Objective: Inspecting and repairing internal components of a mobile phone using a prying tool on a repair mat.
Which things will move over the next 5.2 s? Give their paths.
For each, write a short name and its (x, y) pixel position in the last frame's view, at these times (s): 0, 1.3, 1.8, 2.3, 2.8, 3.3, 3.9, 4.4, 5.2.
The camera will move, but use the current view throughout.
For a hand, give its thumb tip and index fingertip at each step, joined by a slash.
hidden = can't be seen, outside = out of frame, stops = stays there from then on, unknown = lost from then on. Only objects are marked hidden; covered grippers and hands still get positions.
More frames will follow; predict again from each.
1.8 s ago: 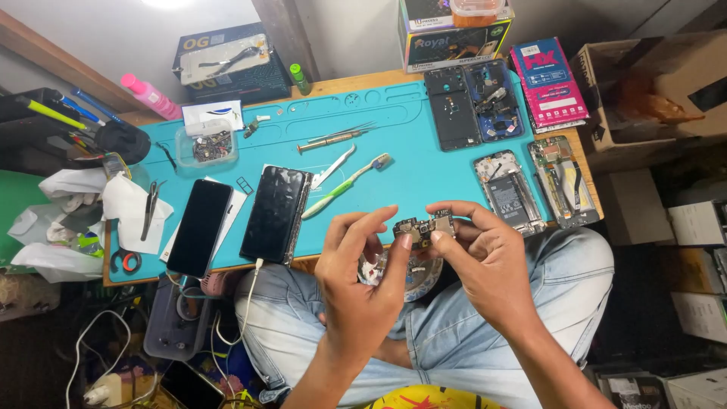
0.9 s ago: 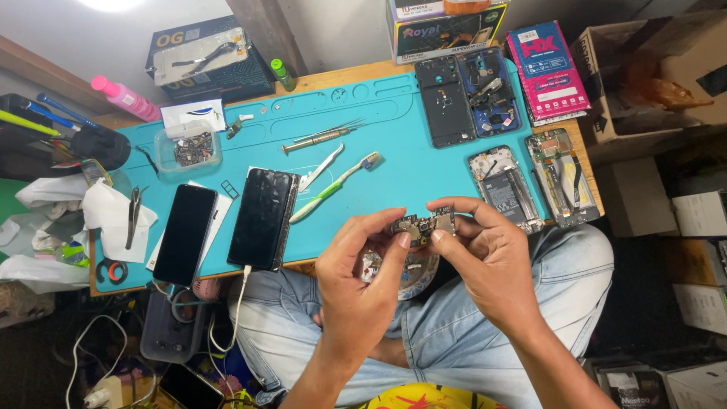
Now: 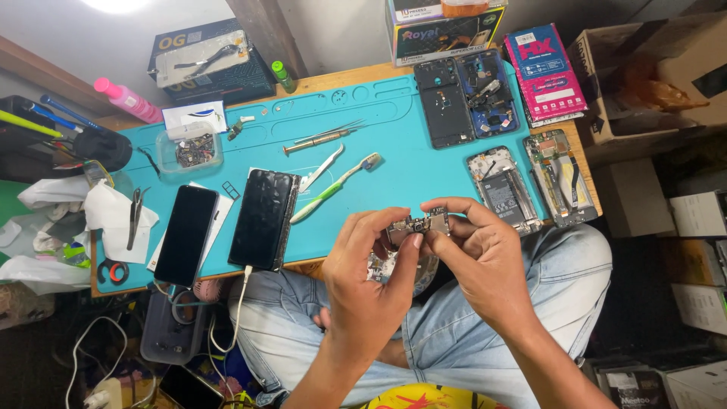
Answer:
small phone circuit board: (419, 227) (410, 228) (412, 229) (413, 213) (412, 200) (528, 164) (594, 166) stops
left hand: (413, 234)/(408, 215) (405, 237)/(409, 234) (411, 239)/(412, 237) (406, 221)/(391, 197) (404, 206)/(393, 182) (468, 144)/(472, 133) (505, 121)/(502, 116) (496, 117)/(498, 116) (496, 108)/(503, 112)
right hand: (429, 231)/(420, 209) (424, 238)/(411, 209) (425, 235)/(413, 212) (421, 219)/(415, 196) (418, 204)/(413, 181) (536, 167)/(537, 146) (605, 170)/(604, 152) stops

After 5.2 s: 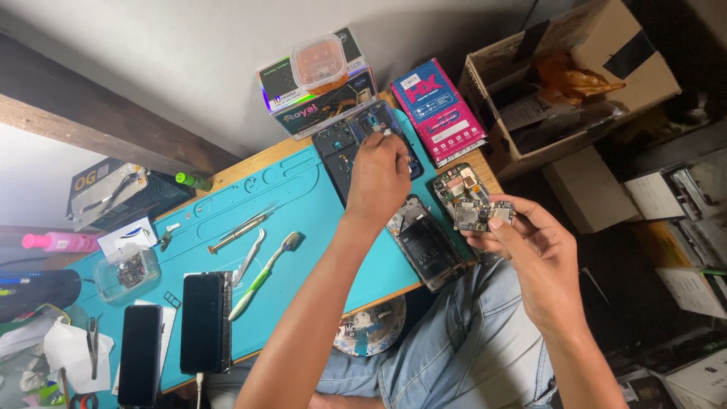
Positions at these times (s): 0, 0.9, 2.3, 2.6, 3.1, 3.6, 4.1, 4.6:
small phone circuit board: (484, 215) (443, 228) (294, 335) (293, 337) (287, 345) (276, 353) (281, 352) (282, 351)
left hand: (398, 157)/(404, 161) (379, 189)/(389, 185) (275, 339)/(278, 318) (281, 342)/(283, 322) (271, 350)/(276, 330) (268, 356)/(272, 338) (273, 356)/(277, 339) (276, 354)/(279, 339)
right hand: (493, 219)/(489, 197) (454, 231)/(455, 192) (302, 321)/(299, 319) (300, 323)/(304, 319) (293, 332)/(291, 326) (282, 341)/(277, 338) (287, 335)/(287, 332) (286, 336)/(289, 336)

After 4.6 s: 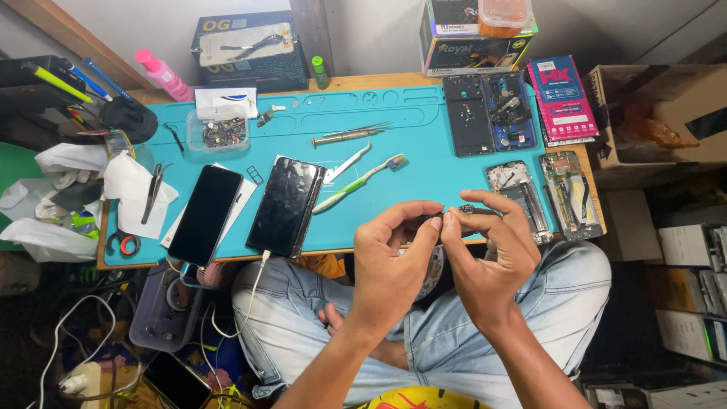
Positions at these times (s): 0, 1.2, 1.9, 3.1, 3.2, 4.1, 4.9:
left hand: (436, 224)/(443, 211) (425, 225)/(440, 210) (432, 221)/(443, 212) (442, 234)/(449, 218) (438, 231)/(449, 218) (428, 223)/(434, 214) (428, 234)/(419, 235)
right hand: (448, 212)/(453, 212) (448, 216)/(449, 214) (450, 219)/(451, 219) (458, 220)/(460, 221) (457, 221)/(460, 223) (447, 232)/(455, 210) (442, 231)/(439, 223)

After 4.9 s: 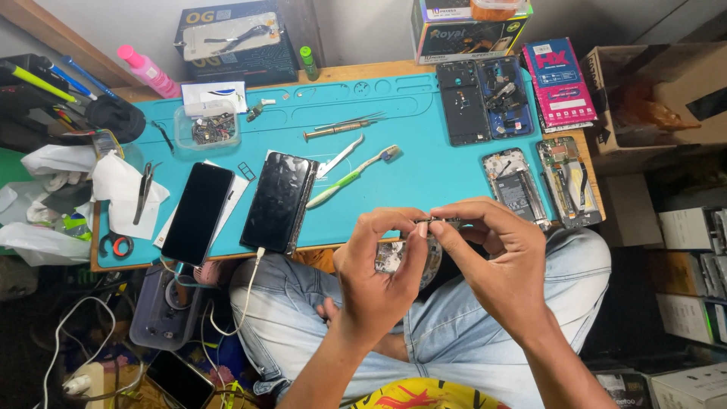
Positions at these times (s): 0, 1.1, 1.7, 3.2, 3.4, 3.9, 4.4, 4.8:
left hand: (420, 229)/(411, 231) (418, 230)/(425, 218) (416, 229)/(423, 217) (413, 218)/(419, 215) (414, 217)/(420, 215) (417, 210)/(423, 209) (414, 210)/(422, 199) (423, 219)/(427, 201)
right hand: (436, 225)/(433, 217) (437, 228)/(441, 219) (437, 224)/(439, 219) (431, 227)/(437, 202) (433, 226)/(431, 214) (435, 221)/(437, 196) (439, 212)/(440, 193) (436, 214)/(437, 199)

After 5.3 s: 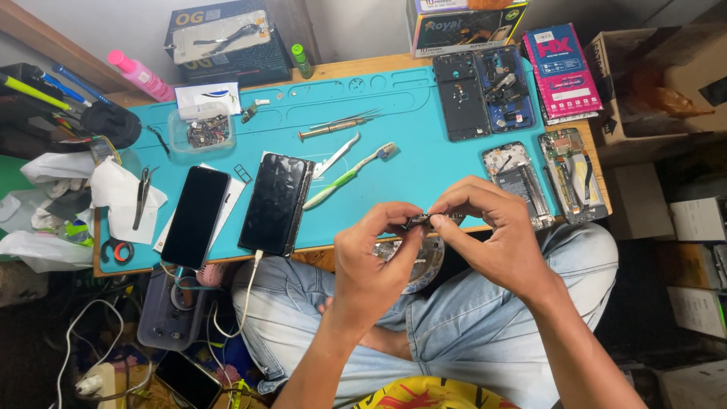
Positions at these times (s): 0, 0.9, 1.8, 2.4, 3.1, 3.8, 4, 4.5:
small phone circuit board: (429, 220) (393, 218) (403, 214) (410, 212) (382, 226) (384, 225) (385, 225) (390, 222)
pink handheld fan: (210, 276) (210, 276) (217, 265) (141, 332) (131, 345) (125, 343) (123, 342) (157, 309)
left hand: (418, 225)/(421, 214) (160, 320)/(172, 313) (224, 276)/(212, 272) (145, 344)/(158, 330) (154, 349)/(146, 335) (120, 356)/(137, 333) (107, 359)/(142, 324) (166, 319)/(147, 309)
right hand: (434, 215)/(434, 211) (398, 207)/(400, 206) (403, 200)/(409, 195) (409, 198)/(416, 194) (381, 214)/(387, 208) (381, 210)/(387, 204) (383, 210)/(389, 204) (389, 209)/(395, 203)

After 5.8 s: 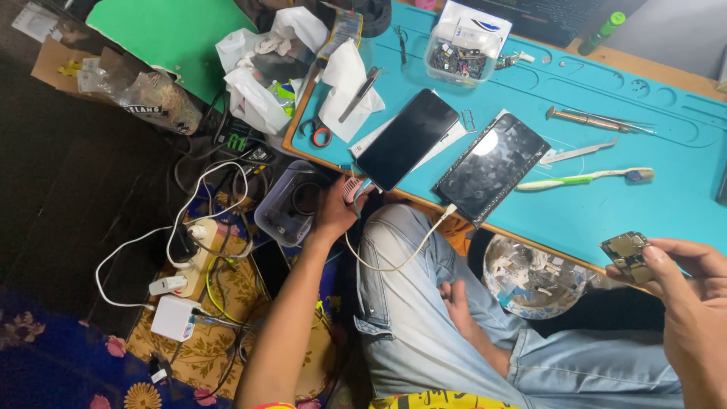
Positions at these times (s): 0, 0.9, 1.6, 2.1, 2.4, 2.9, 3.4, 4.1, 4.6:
small phone circuit board: (630, 257) (669, 273) (690, 272) (687, 261) (675, 255) (677, 258) (673, 266) (664, 273) (660, 282)
pink handheld fan: (354, 189) (375, 201) stops
left hand: (364, 197)/(361, 177) (660, 267)/(660, 259) (684, 260)/(682, 266) (690, 252)/(694, 256) (670, 260)/(675, 260) (679, 263)/(686, 266) (673, 253)/(672, 254) (651, 267)/(638, 266) (644, 274)/(634, 271)
right hand: (648, 246)/(648, 244) (685, 266)/(676, 252) (697, 275)/(693, 252) (697, 261)/(686, 243) (698, 261)/(688, 247) (684, 260)/(684, 243) (684, 270)/(683, 247) outside outside

